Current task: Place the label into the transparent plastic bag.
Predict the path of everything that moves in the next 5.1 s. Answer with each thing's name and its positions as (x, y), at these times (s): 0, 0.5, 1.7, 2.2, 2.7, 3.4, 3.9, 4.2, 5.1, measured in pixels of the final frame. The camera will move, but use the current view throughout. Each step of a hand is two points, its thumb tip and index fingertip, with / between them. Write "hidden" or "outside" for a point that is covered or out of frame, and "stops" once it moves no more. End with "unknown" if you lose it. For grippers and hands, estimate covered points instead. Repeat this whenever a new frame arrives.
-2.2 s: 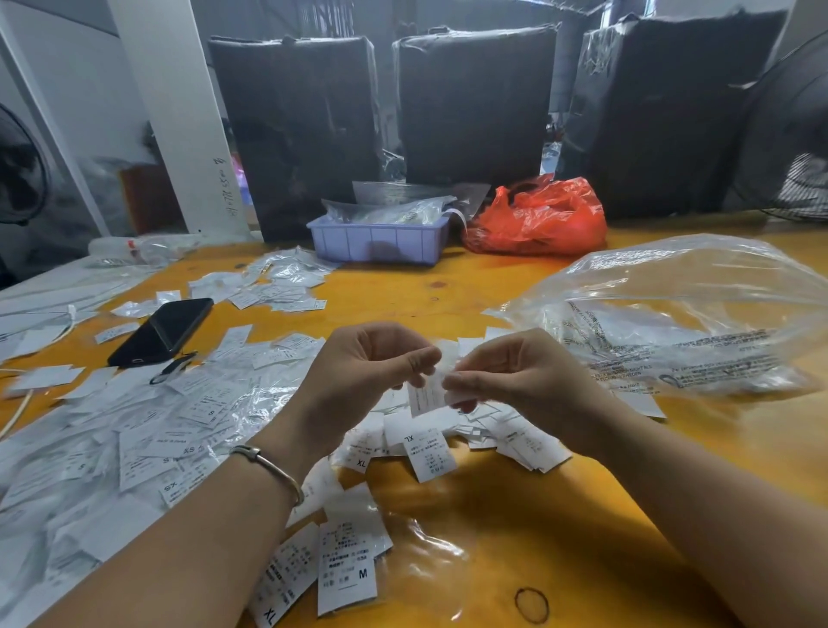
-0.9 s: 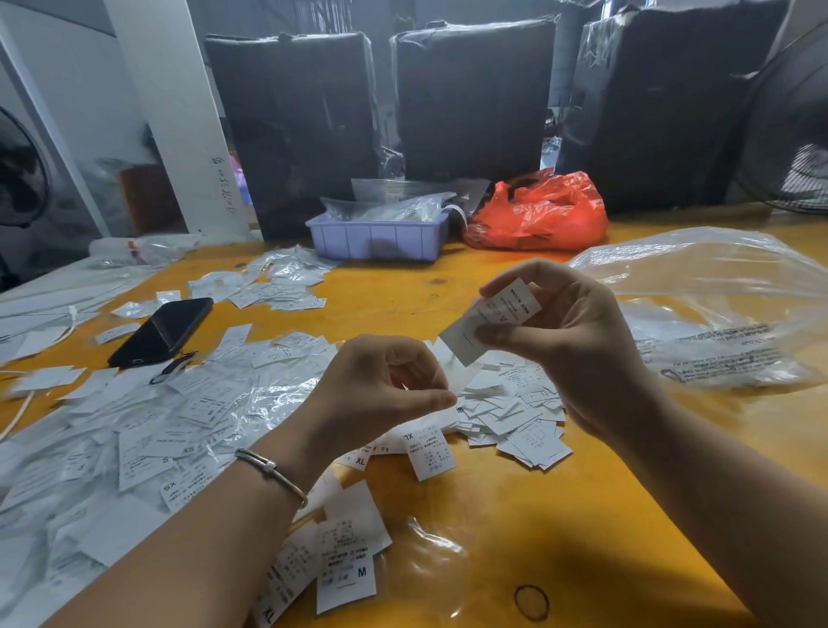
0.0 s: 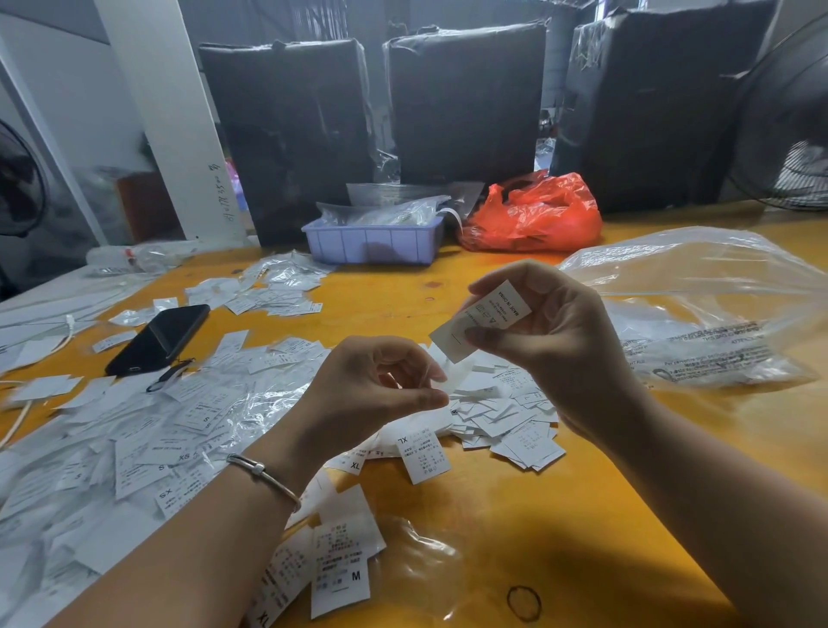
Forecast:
white printed label: (480, 320) (479, 335) (465, 352) (437, 373) (422, 394) hidden hidden hidden hidden
small clear plastic sleeve: (448, 375) (439, 378) (441, 385) (432, 385) (422, 394) hidden hidden hidden hidden
left hand: (450, 400)/(442, 382) (445, 395)/(439, 378) (449, 387)/(441, 383) (442, 375)/(439, 379) (438, 370)/(436, 369) (321, 371)/(345, 386) (354, 362)/(369, 364) (369, 362)/(381, 360) (397, 351)/(393, 350)
right hand: (466, 337)/(473, 296) (463, 352)/(461, 322) (448, 365)/(448, 340) (455, 347)/(449, 334) (449, 352)/(436, 355) (621, 347)/(618, 342) (620, 309)/(613, 324) (597, 309)/(597, 333) (428, 425)/(413, 407)

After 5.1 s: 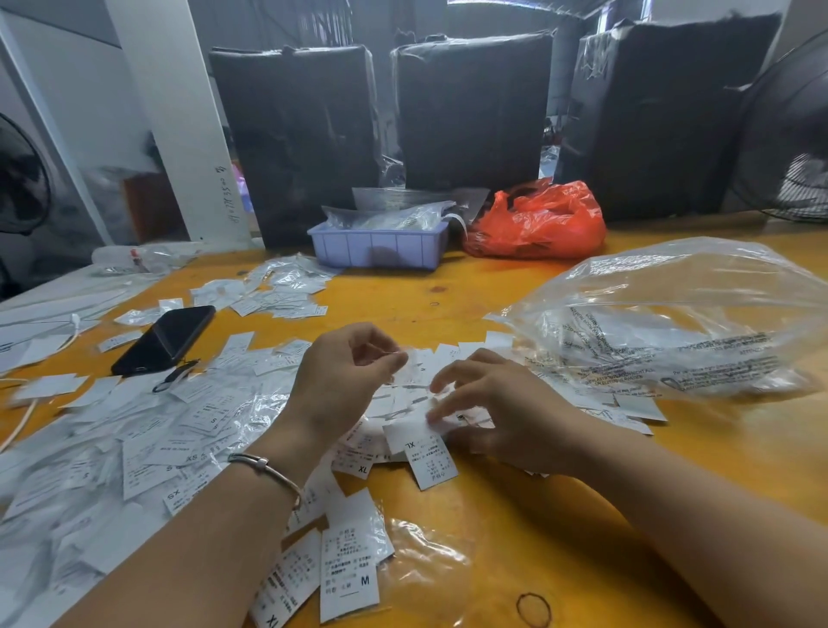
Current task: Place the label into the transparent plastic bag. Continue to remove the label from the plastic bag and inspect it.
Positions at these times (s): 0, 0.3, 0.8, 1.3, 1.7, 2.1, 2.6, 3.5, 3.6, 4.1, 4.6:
white printed label: (411, 430) (435, 424) (449, 403) (492, 337) (506, 297) (483, 316) (489, 335) (505, 351) (495, 383) (509, 329) (487, 335)
small clear plastic sleeve: hidden hidden hidden (419, 360) (437, 363) (444, 362) (442, 380) (439, 385) (442, 389) (449, 392) (451, 394)
left hand: (406, 356)/(401, 355) (399, 368)/(397, 341) (391, 355)/(394, 346) (408, 353)/(408, 354) (428, 367)/(428, 367) (444, 377)/(430, 370) (440, 370)/(443, 369) (441, 375)/(440, 370) (443, 382)/(440, 377) (454, 390)/(444, 381) (458, 393)/(451, 385)
right hand: (436, 430)/(421, 412) (446, 407)/(448, 407) (452, 411)/(469, 403) (491, 360)/(481, 345) (505, 310)/(498, 293) (485, 331)/(479, 307) (490, 346)/(482, 335) (510, 333)/(485, 272) (492, 351)/(463, 347) (505, 323)/(486, 278) (476, 337)/(474, 277)

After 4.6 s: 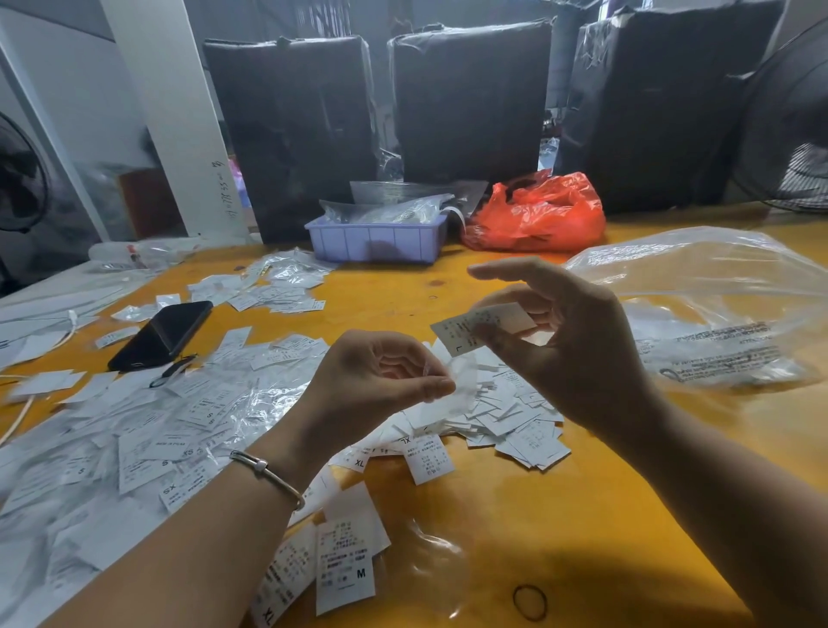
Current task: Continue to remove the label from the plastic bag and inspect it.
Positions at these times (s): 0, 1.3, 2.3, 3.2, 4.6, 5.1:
white printed label: (481, 326) (458, 345) (429, 382) hidden hidden hidden
small clear plastic sleeve: (446, 387) (436, 382) (427, 387) hidden hidden hidden
left hand: (454, 386)/(447, 378) (448, 370)/(450, 370) (443, 367)/(444, 368) (341, 366)/(362, 356) (390, 344)/(400, 350) (390, 333)/(380, 341)
right hand: (471, 329)/(469, 268) (486, 328)/(482, 310) (461, 352)/(452, 347) (627, 332)/(619, 337) (440, 397)/(426, 372) (467, 343)/(464, 352)

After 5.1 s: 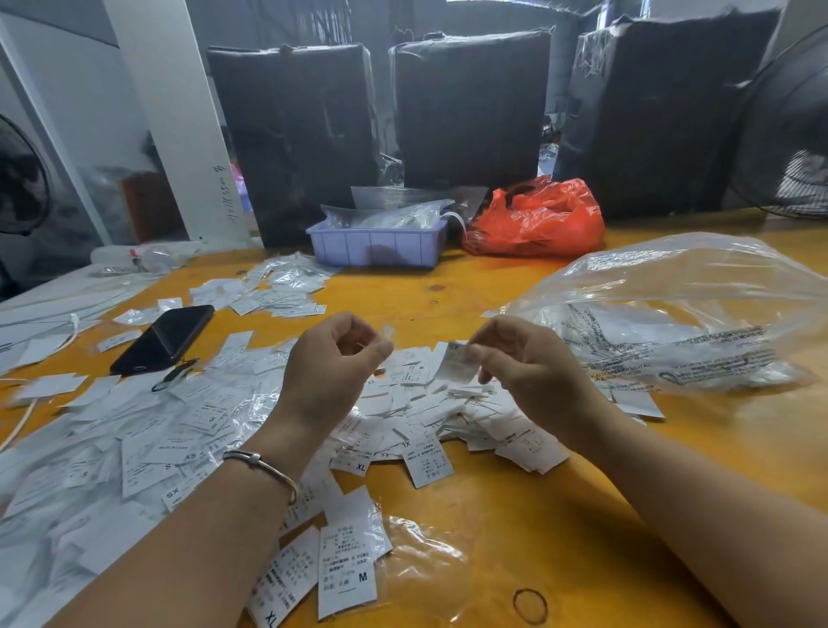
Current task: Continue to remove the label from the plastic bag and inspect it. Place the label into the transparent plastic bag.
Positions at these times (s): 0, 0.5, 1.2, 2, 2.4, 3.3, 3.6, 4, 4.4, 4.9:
small white printed label: (457, 364) (481, 345) (490, 356) (496, 313) (475, 322) (460, 363) (447, 357) (432, 383) (406, 380) hidden
small clear plastic sleeve: (384, 338) (406, 341) (411, 338) (428, 371) (435, 385) (435, 388) (432, 382) (430, 390) (405, 385) hidden
left hand: (392, 338)/(382, 345) (409, 341)/(415, 343) (398, 337)/(397, 336) (435, 369)/(428, 366) (445, 388)/(428, 378) (449, 386)/(437, 382) (446, 379)/(434, 379) (446, 381)/(441, 377) (427, 359)/(426, 355) (340, 366)/(352, 383)
right hand: (468, 348)/(465, 357) (479, 349)/(480, 342) (482, 354)/(475, 284) (493, 318)/(483, 324) (477, 325)/(468, 322) (458, 371)/(480, 379) (470, 348)/(463, 332) (459, 371)/(445, 363) (455, 376)/(436, 349) (423, 474)/(405, 429)

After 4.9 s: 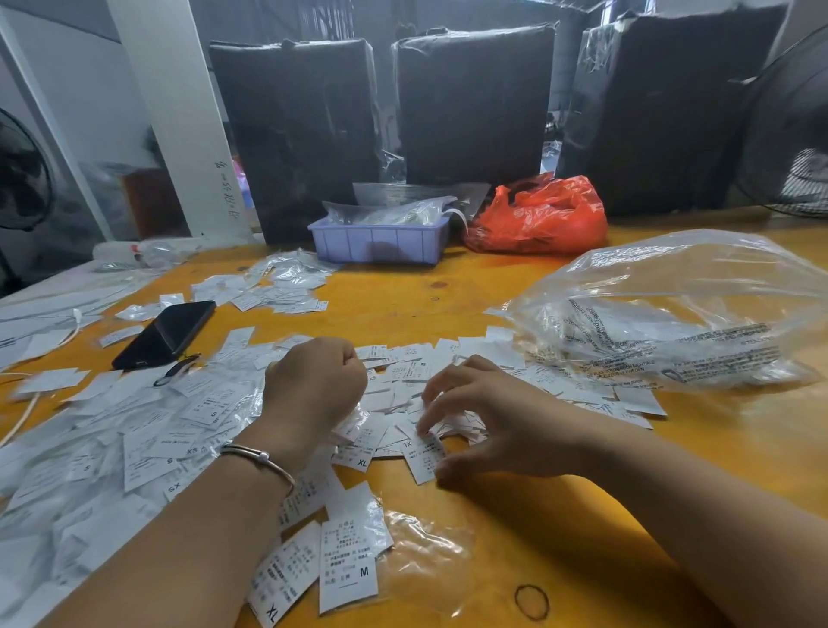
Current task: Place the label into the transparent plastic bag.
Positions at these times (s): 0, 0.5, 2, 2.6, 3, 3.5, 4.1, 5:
white XL size label: (423, 457) (432, 448) (426, 388) (428, 390) (429, 389) (429, 386) (441, 362) (463, 341)
small clear plastic sleeve: hidden hidden hidden hidden hidden hidden (467, 348) (452, 371)
left hand: (342, 362)/(354, 379) (414, 378)/(431, 378) (421, 399)/(439, 381) (424, 400)/(441, 386) (426, 401)/(446, 380) (425, 395)/(443, 383) (443, 369)/(453, 366) (450, 370)/(442, 363)
right hand: (425, 469)/(407, 425) (421, 455)/(424, 433) (628, 351)/(625, 355) (606, 343)/(590, 341) (614, 340)/(593, 343) (608, 293)/(595, 298) (483, 348)/(487, 334) (476, 339)/(478, 338)

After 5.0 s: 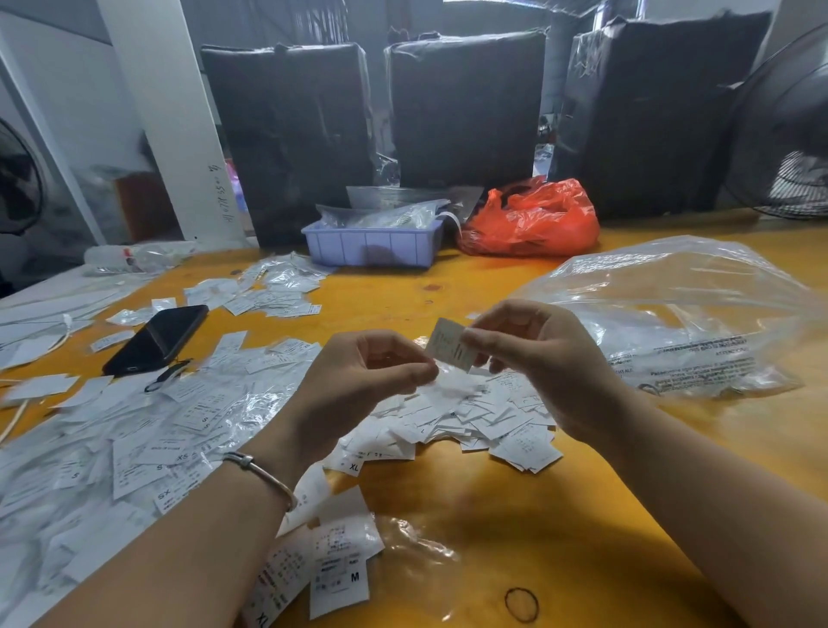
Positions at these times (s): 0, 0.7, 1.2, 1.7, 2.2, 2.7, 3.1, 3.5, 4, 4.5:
white XL size label: (453, 344) (472, 348) (485, 313) (482, 323) (446, 368) (456, 367) (479, 321) (492, 318) (470, 315) (478, 322)
small clear plastic sleeve: (442, 374) (437, 368) (446, 362) (440, 381) (421, 358) (447, 398) (437, 380) (445, 374) (441, 361) (440, 372)
left hand: (440, 373)/(433, 366) (433, 363)/(433, 356) (437, 375)/(429, 359) (443, 379)/(438, 377) (438, 366)/(426, 360) (463, 413)/(457, 405) (435, 395)/(424, 388) (433, 376)/(437, 380) (439, 377)/(419, 370) (435, 379)/(431, 372)
right hand: (466, 343)/(468, 341) (481, 333)/(470, 295) (494, 332)/(485, 295) (497, 342)/(472, 312) (452, 384)/(440, 377) (456, 388)/(453, 390) (498, 330)/(476, 310) (492, 330)/(494, 267) (470, 327)/(475, 283) (491, 310)/(495, 248)

